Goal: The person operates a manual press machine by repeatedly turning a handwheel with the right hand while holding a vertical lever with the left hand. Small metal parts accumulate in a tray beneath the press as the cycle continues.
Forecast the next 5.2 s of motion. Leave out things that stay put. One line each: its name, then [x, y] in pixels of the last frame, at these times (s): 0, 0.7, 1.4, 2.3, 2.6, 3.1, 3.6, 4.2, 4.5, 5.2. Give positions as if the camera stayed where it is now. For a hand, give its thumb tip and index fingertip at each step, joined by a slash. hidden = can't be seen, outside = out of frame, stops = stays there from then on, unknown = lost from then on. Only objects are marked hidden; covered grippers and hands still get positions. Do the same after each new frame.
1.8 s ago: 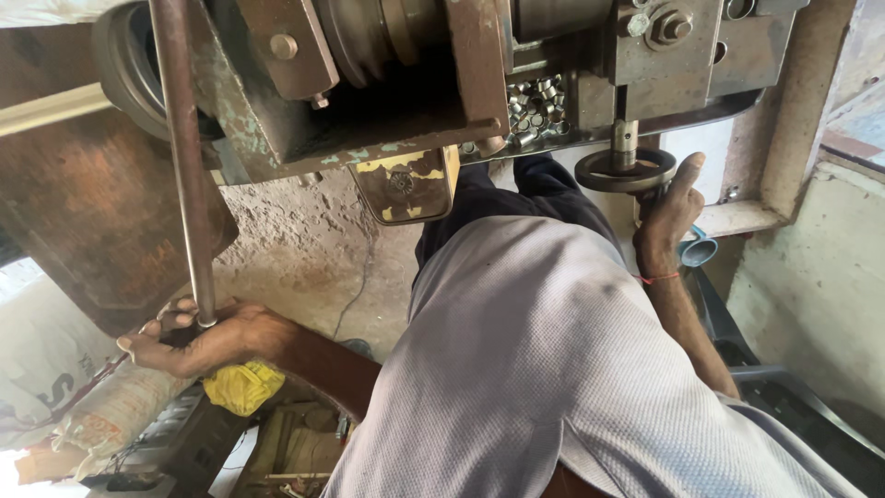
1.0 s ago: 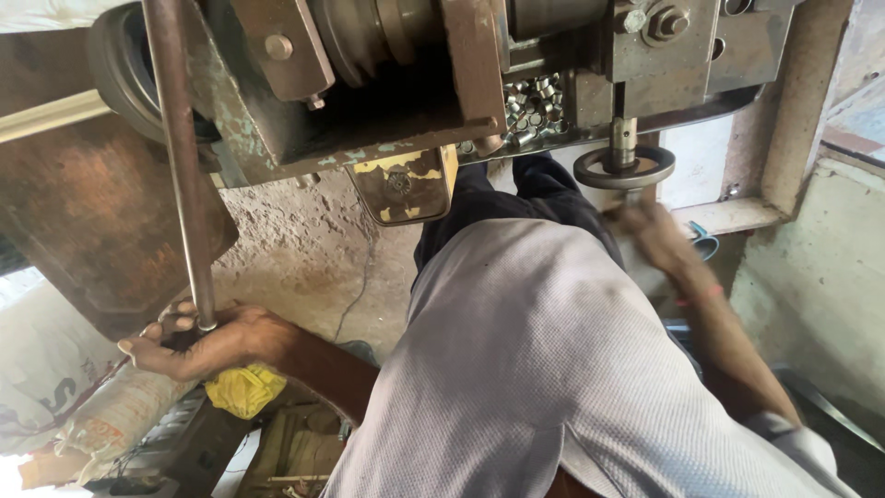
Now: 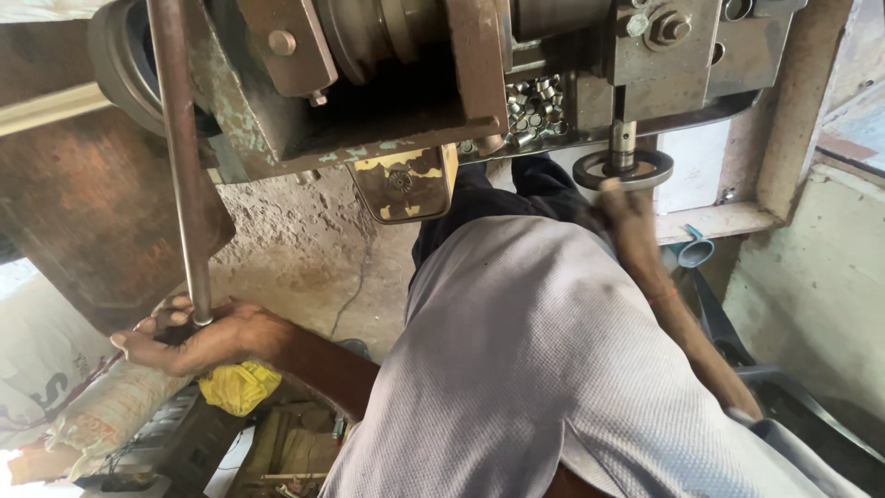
right hand: [607, 181]/[595, 195] [686, 168]/[639, 188] [578, 204]/[589, 194] [614, 176]/[601, 201] [688, 161]/[640, 165] [589, 176]/[588, 183] [584, 204]/[588, 187] [630, 177]/[619, 174] [618, 171]/[599, 189] [645, 171]/[619, 190]

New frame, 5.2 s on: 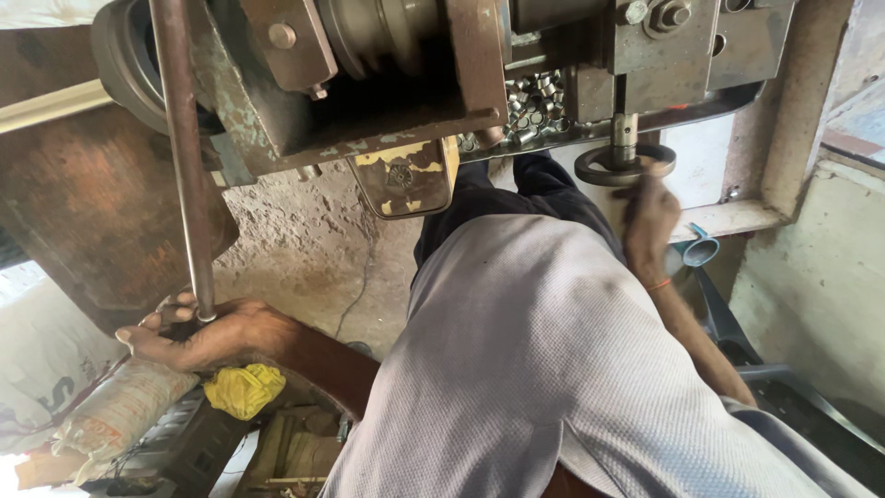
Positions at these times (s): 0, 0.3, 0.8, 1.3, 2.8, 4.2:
round metal handwheel: [625, 163] [624, 163] [619, 165] [623, 167] [592, 169] [657, 268]
long steel lever: [188, 158] [186, 156] [193, 161] [187, 158] [206, 174] [244, 160]
left hand: [127, 344]/[148, 322] [116, 342]/[145, 324] [141, 342]/[163, 329] [132, 343]/[159, 331] [231, 303]/[246, 296] [254, 285]/[279, 282]
right hand: [647, 166]/[621, 187] [630, 168]/[616, 178] [612, 168]/[600, 159] [651, 179]/[633, 186] [611, 202]/[633, 203] outside

